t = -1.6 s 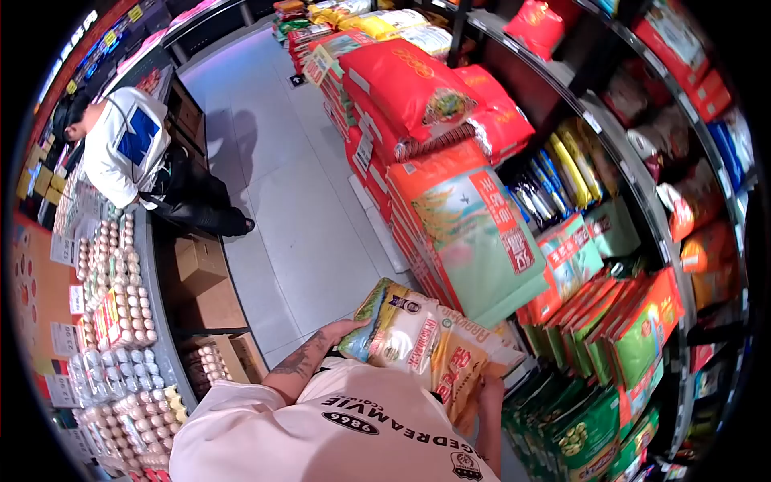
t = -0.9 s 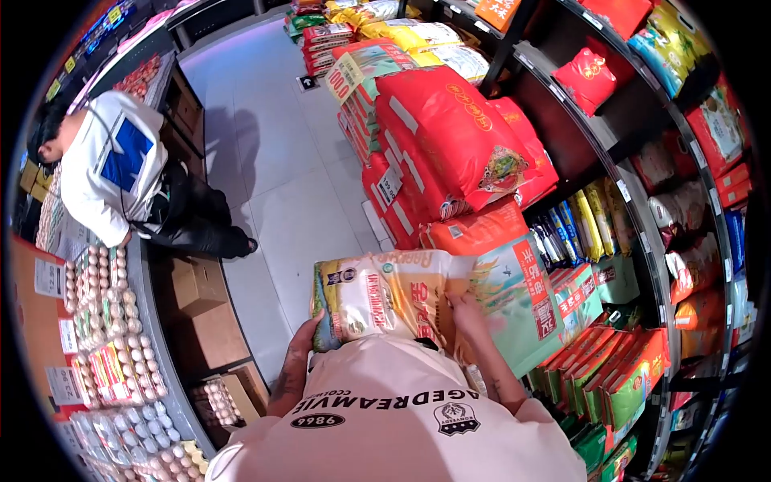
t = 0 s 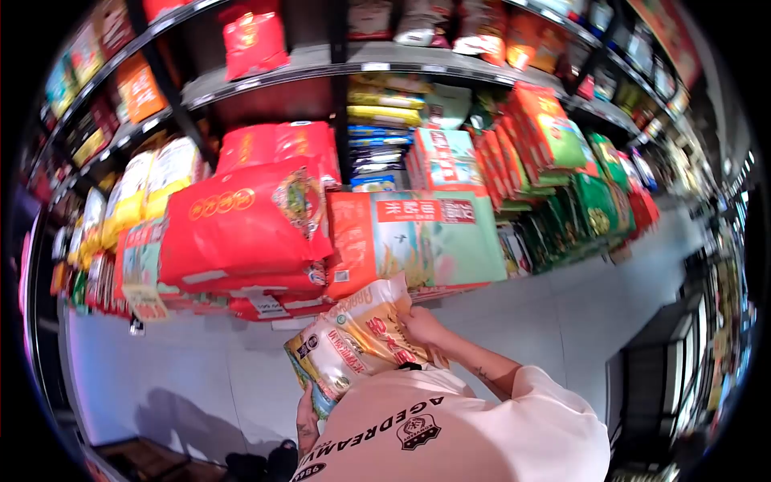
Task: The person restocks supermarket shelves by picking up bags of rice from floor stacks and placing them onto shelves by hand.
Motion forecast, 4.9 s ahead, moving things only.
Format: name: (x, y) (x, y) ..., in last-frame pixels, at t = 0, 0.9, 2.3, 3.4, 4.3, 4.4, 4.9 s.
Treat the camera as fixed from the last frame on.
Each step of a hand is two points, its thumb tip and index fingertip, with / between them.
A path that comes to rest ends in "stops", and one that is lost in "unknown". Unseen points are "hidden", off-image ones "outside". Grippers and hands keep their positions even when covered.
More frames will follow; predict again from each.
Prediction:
white and gold rice bag: (359, 341) (505, 348) (638, 293) (658, 248) (665, 222) (665, 216) (651, 189)
left hand: (308, 383)/(323, 381) (440, 341)/(439, 346) (621, 267)/(617, 275) (642, 233)/(640, 239) (653, 213)/(652, 219) (650, 210)/(650, 215) (634, 195)/(635, 198)
right hand: (399, 314)/(406, 322) (552, 355)/(547, 365) (655, 317)/(654, 320) (673, 263)/(672, 265) (678, 230)/(678, 233) (679, 220)/(679, 223) (664, 186)/(664, 190)

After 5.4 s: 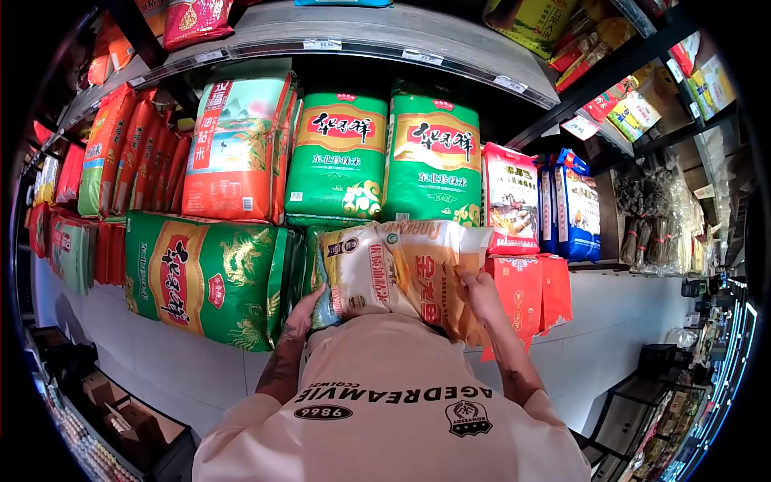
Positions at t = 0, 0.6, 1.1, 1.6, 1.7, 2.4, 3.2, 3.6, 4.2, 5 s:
white and gold rice bag: (401, 274) (430, 234) outside outside outside outside outside outside outside outside
left hand: (324, 283)/(336, 290) (338, 271)/(358, 273) (452, 35)/(470, 46) outside outside outside outside outside (433, 15)/(411, 0) (304, 344)/(305, 342)
right hand: (465, 268)/(461, 288) (483, 190)/(490, 205) unknown

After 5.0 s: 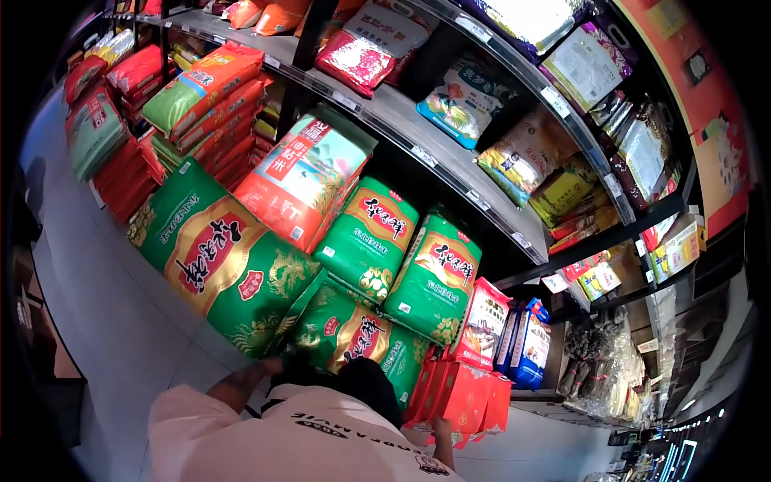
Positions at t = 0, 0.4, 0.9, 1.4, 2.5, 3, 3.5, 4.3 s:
left hand: (284, 373)/(283, 371) (238, 380)/(236, 377) (129, 390)/(128, 392) (73, 311)/(77, 313) (35, 230)/(37, 234) unknown
right hand: (435, 414)/(431, 420) (333, 328)/(340, 321) (225, 430)/(230, 428) (157, 244)/(163, 250) (75, 124)/(78, 127) (76, 130)/(75, 132) (52, 109)/(54, 110) (58, 116)/(60, 116)

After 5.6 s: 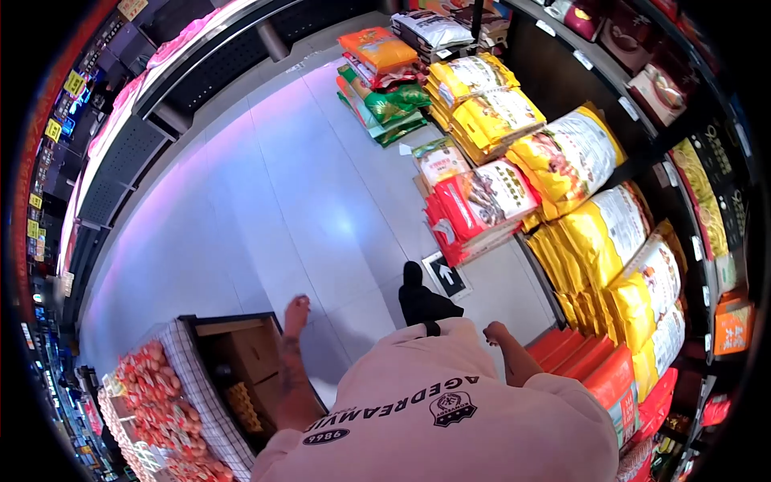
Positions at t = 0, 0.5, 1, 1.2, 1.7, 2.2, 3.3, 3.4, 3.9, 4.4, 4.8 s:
orange rice bag: (378, 49) (378, 49) (378, 49) (378, 49) (378, 49) (378, 49) (376, 49) (376, 51) (375, 51) (373, 49) (365, 57)
left hand: (305, 301)/(307, 303) (299, 312)/(303, 319) (280, 112)/(279, 116) (290, 90)/(289, 93) (293, 99)/(292, 106) (298, 74)/(296, 78) (371, 28)/(364, 35) (371, 30)/(363, 37) (369, 29)/(369, 37) (362, 31)/(363, 37) (350, 41)/(349, 46)
right hand: (485, 334)/(487, 340) (393, 118)/(394, 121) (443, 181)/(444, 190) (420, 156)/(420, 163) (415, 44)/(418, 48) (403, 87)/(404, 92) (401, 49)/(416, 60) (400, 49)/(416, 60) (408, 52)/(406, 55) (406, 54)/(403, 59) (397, 64)/(392, 71)

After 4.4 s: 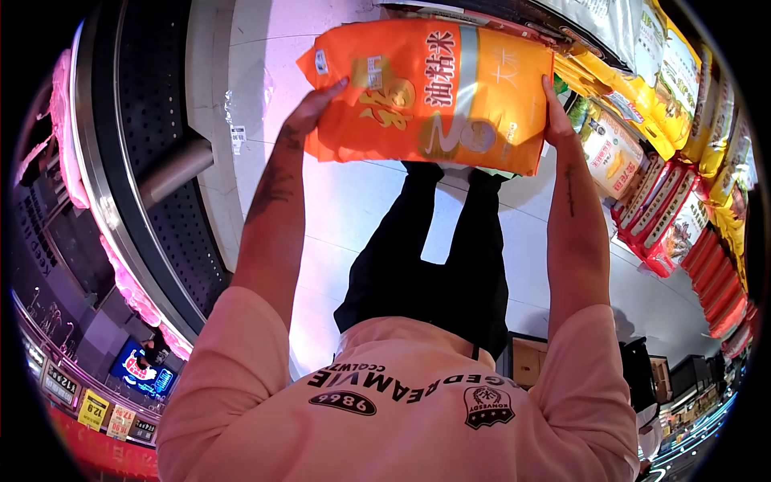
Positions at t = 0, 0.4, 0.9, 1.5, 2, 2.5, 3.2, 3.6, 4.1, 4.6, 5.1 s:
orange rice bag: (430, 95) (447, 142) (481, 216) (552, 254) (565, 304) (599, 332) (617, 366) (639, 367) (659, 377) (671, 376) (685, 361)
left hand: (344, 81)/(354, 83) (373, 146)/(375, 145) (424, 201)/(413, 206) (520, 227)/(488, 212) (551, 276)/(540, 261) (617, 336)/(615, 325) (647, 363)/(653, 347) (664, 362)/(668, 350) (676, 377)/(680, 368) (688, 371)/(692, 362) (701, 353)/(703, 345)
right hand: (545, 78)/(526, 79) (554, 134)/(533, 132) (576, 217)/(553, 212) (610, 318)/(595, 293) (585, 369)/(572, 350) (589, 373)/(584, 356) (584, 405)/(583, 388) (609, 403)/(610, 388) (637, 405)/(639, 393) (650, 404)/(652, 393) (669, 390)/(668, 380)

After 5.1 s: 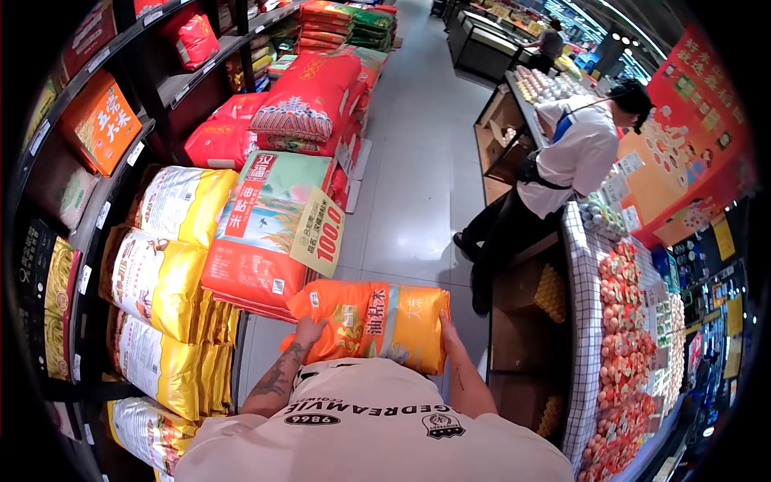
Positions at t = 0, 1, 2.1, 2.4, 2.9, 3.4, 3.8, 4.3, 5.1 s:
orange rice bag: (371, 324) (419, 176) (417, 99) (418, 86) (412, 64) (420, 52) (418, 40) (414, 29) (417, 23)
left hand: (326, 319)/(314, 322) (393, 161)/(379, 164) (397, 88)/(388, 93) (400, 74)/(392, 78) (393, 61)/(387, 65) (407, 45)/(401, 47) (405, 34)/(400, 36) (403, 25)/(399, 27) (406, 19)/(402, 21)
right hand: (442, 310)/(429, 320) (473, 187)/(460, 194) (452, 102)/(446, 113) (454, 93)/(449, 102) (438, 62)/(437, 72) (445, 57)/(441, 64) (442, 42)/(439, 50) (432, 30)/(431, 37) (436, 24)/(435, 30)

